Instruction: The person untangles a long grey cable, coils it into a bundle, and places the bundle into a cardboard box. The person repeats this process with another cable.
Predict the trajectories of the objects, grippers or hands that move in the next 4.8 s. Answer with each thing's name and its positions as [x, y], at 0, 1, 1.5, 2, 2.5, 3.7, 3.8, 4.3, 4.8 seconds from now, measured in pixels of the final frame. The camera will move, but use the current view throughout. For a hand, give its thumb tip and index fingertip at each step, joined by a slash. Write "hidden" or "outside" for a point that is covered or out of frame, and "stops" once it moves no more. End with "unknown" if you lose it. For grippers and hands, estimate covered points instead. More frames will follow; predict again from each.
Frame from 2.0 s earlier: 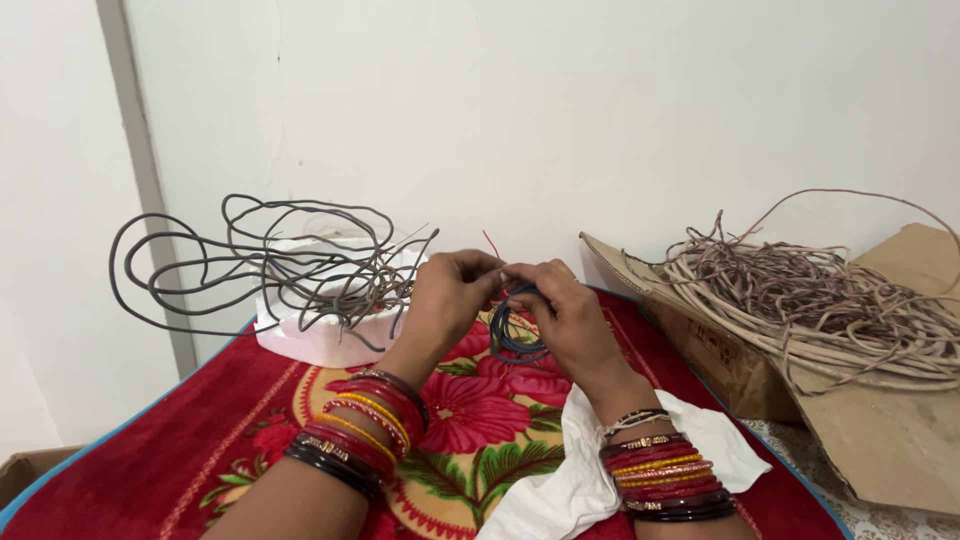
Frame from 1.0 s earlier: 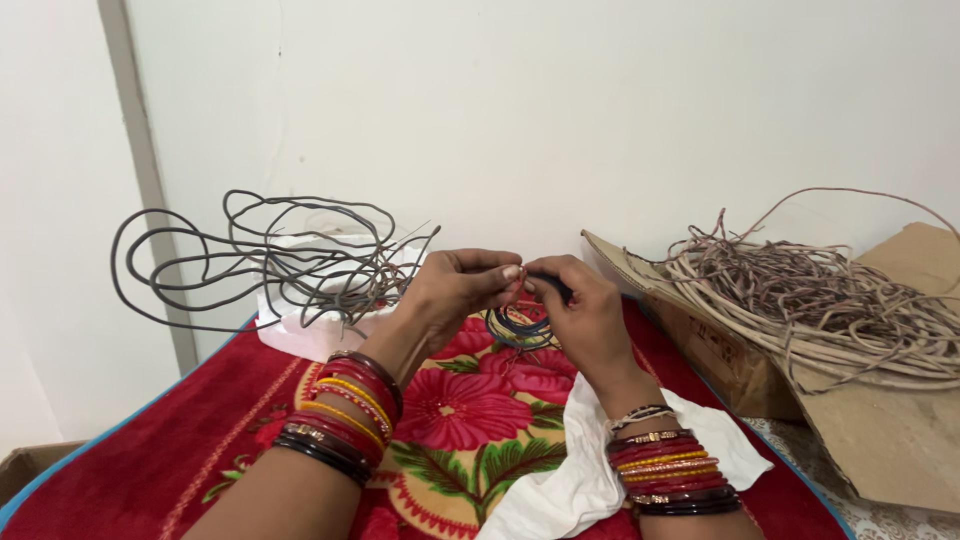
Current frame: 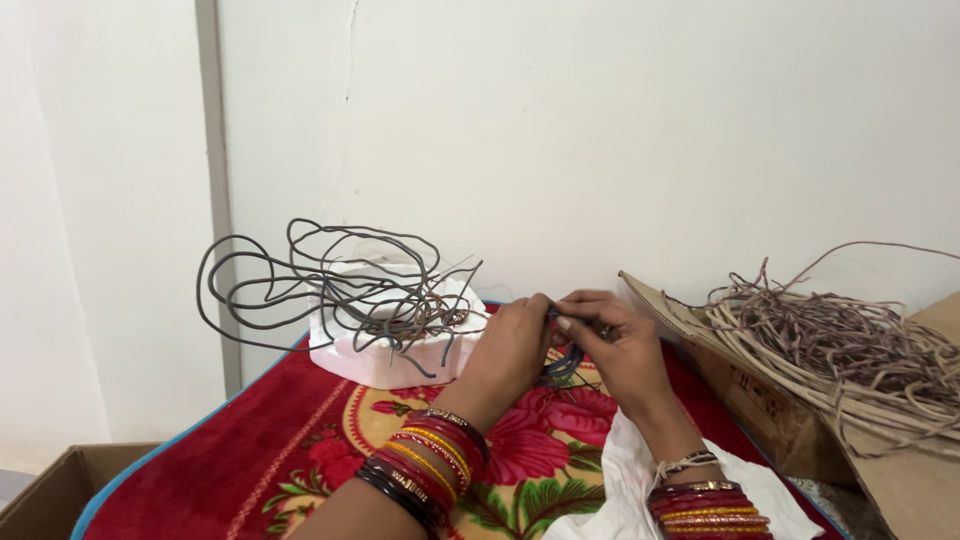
small coiled grey cable: [564, 351] [529, 340] [202, 386] [56, 529] [127, 526] outside outside stops
long grey cable: [382, 297] [382, 297] [382, 297] [382, 297] [382, 297] [382, 297] [382, 297] [422, 299] [465, 280]
tangle of grey cables: [315, 288] [315, 288] [315, 288] [315, 288] [315, 288] [315, 288] [315, 288] [342, 266] [339, 272]
left hand: [553, 319]/[545, 308] [510, 312]/[512, 301] [128, 383]/[110, 373] outside outside/[12, 537] [365, 308]/[375, 293] [412, 313]/[417, 305] [424, 306]/[424, 291] [448, 290]/[444, 290]
right hand: [566, 325]/[560, 311] [536, 314]/[526, 311] [152, 388]/[155, 384] outside outside/[74, 510] [376, 295]/[382, 275] [421, 303]/[433, 296] [441, 323]/[449, 314] [601, 249]/[577, 250]

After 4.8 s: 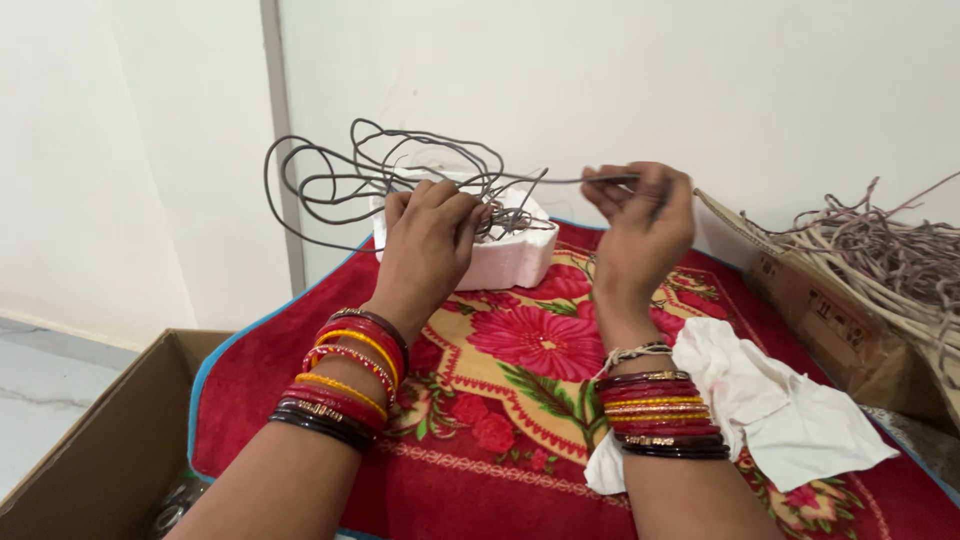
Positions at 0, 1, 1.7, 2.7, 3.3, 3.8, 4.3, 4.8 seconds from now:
long grey cable: [502, 183] [494, 199] [608, 110] [588, 127] [599, 62] [593, 102] [638, 77] [591, 197]
tangle of grey cables: [372, 183] [365, 198] [372, 198] [391, 201] [379, 229] [391, 231] [378, 229] [391, 232]
left hand: [486, 209]/[482, 210] [512, 230]/[512, 188] [508, 228]/[500, 222] [518, 221]/[513, 213] [539, 231]/[519, 207] [606, 198]/[604, 180] [575, 163]/[584, 168] [524, 158]/[541, 159]
right hand: [661, 166]/[632, 169] [517, 147]/[525, 183] outside [627, 58]/[660, 89] outside outside outside [657, 228]/[667, 219]

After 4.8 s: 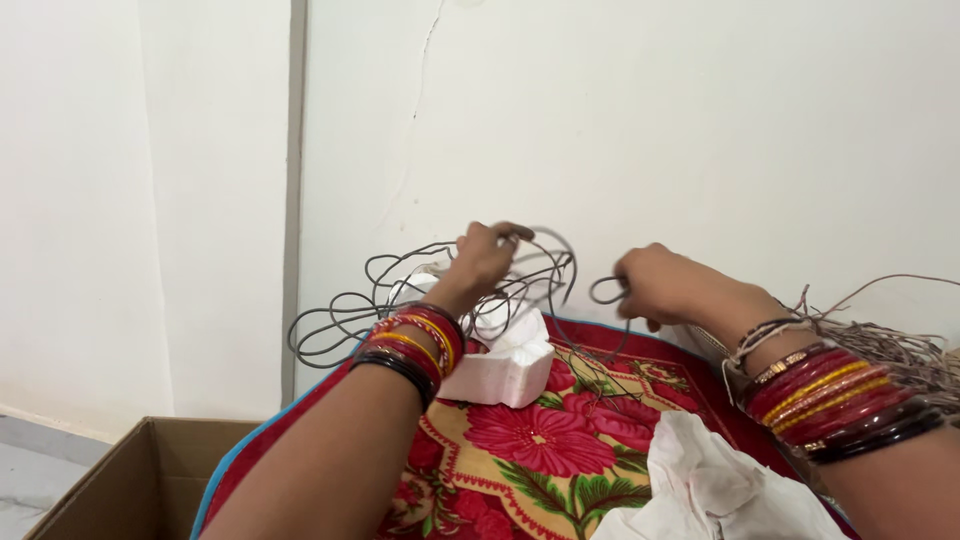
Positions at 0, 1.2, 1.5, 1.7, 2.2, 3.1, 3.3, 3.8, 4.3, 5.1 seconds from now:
long grey cable: [567, 285] [601, 264] [555, 293] [554, 294] [613, 286] [633, 242] [617, 319] [595, 345] [614, 280] [666, 249]
tangle of grey cables: [387, 305] [380, 308] [393, 309] [398, 306] [386, 306] [384, 303] [386, 312] [382, 295] [368, 297] [375, 312]
left hand: [510, 244]/[523, 245] [538, 260]/[541, 261] [530, 292]/[537, 287] [520, 296]/[526, 293] [456, 250]/[463, 246] [544, 325]/[526, 287] [535, 292]/[527, 261] [498, 365]/[534, 316] [544, 282]/[547, 275] [541, 254]/[573, 200]
right hand: [623, 311]/[632, 303] [639, 174]/[674, 150] [543, 299]/[560, 286] [545, 288]/[559, 300] [597, 337]/[579, 334] [657, 225]/[659, 233] [614, 310]/[622, 309] [583, 357]/[599, 342] [618, 292]/[640, 279] [715, 222]/[724, 242]

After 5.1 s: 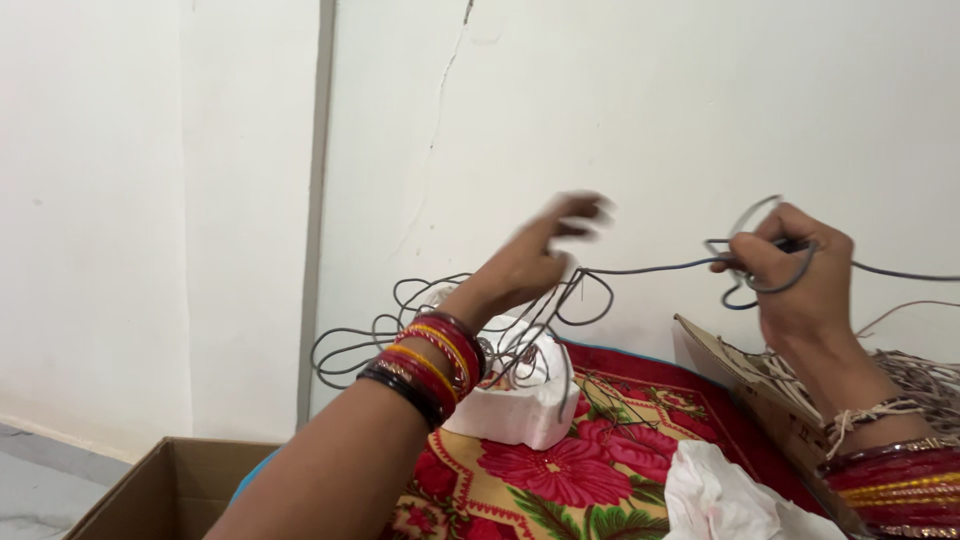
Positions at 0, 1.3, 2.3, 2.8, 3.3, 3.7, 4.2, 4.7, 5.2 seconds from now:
long grey cable: [690, 266] [643, 337] [664, 366] [644, 402] [625, 382] [622, 353] [632, 398] [616, 358] [617, 333]
left hand: [564, 269]/[597, 215] [620, 302]/[623, 301] [645, 311]/[653, 340] [622, 348]/[612, 365] [608, 334]/[619, 348] [599, 315]/[605, 327] [621, 356]/[609, 357] [586, 309]/[593, 323] [590, 263]/[592, 301]
right hand: [740, 239]/[750, 260] [672, 328]/[669, 330] [707, 327]/[687, 316] [647, 364]/[642, 361] [647, 352]/[645, 362] [642, 338]/[622, 370] [635, 354]/[632, 358] [635, 310]/[618, 334] [621, 265]/[606, 299]

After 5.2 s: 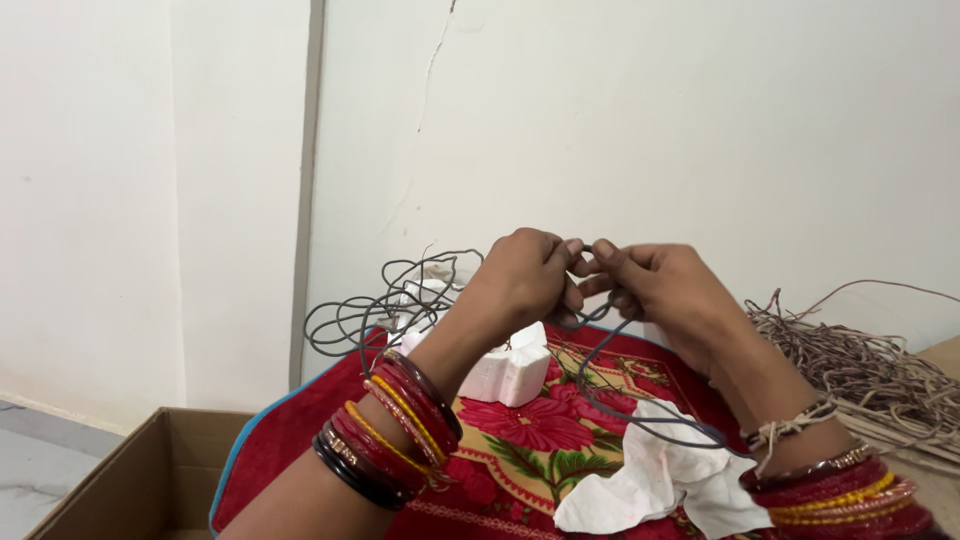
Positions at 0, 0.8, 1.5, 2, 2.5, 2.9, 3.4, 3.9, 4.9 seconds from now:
long grey cable: [595, 312] [589, 327] [572, 349] [530, 342] [558, 359] [558, 339] [574, 365] [572, 350] [593, 366]
left hand: [571, 246]/[573, 282] [569, 320]/[574, 310] [552, 319]/[548, 303] [502, 319]/[511, 321] [552, 336]/[548, 330] [541, 303]/[532, 313] [543, 326]/[559, 335] [560, 298]/[562, 325] [578, 343]/[567, 333]
right hand: [600, 247]/[587, 281] [596, 315]/[602, 316] [581, 308]/[589, 339] [547, 322]/[531, 347] [567, 337]/[561, 332] [550, 340]/[559, 345] [587, 331]/[590, 329] [604, 327]/[580, 350] [595, 350]/[589, 361]

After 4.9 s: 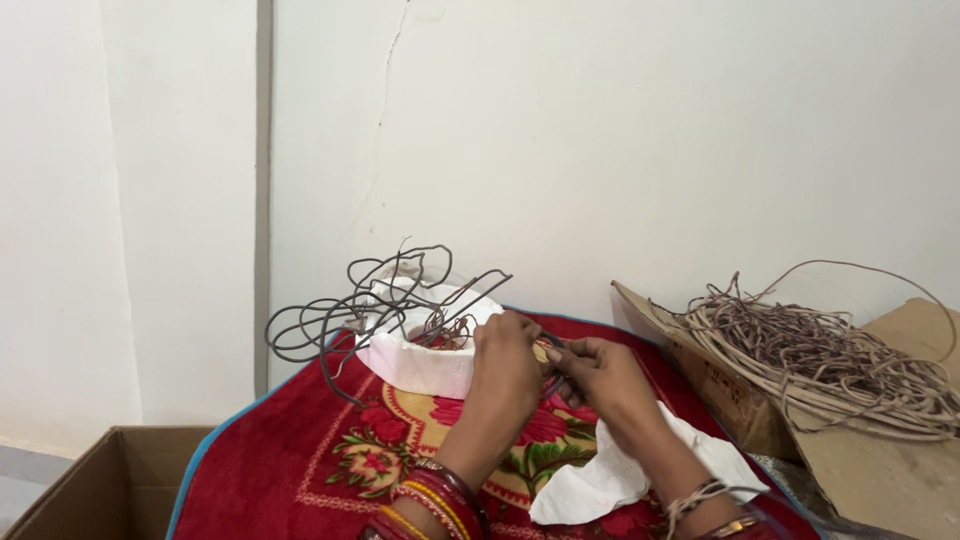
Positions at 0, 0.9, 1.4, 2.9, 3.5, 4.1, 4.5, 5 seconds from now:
long grey cable: [550, 363] [543, 350] [554, 363] [558, 289] [559, 265] [553, 286] [542, 333] [534, 326]
left hand: [534, 341]/[524, 331] [508, 307]/[511, 329] [537, 324]/[534, 328] [545, 250]/[540, 275] [527, 248]/[519, 266] [512, 247]/[516, 262] [522, 287]/[532, 286] [494, 292]/[523, 311]
right hand: [552, 347]/[547, 358] [560, 325]/[547, 361] [565, 338]/[560, 330] [570, 268]/[586, 295] [581, 268]/[559, 298] [600, 266]/[553, 305] [563, 296]/[569, 320] [560, 307]/[556, 325]

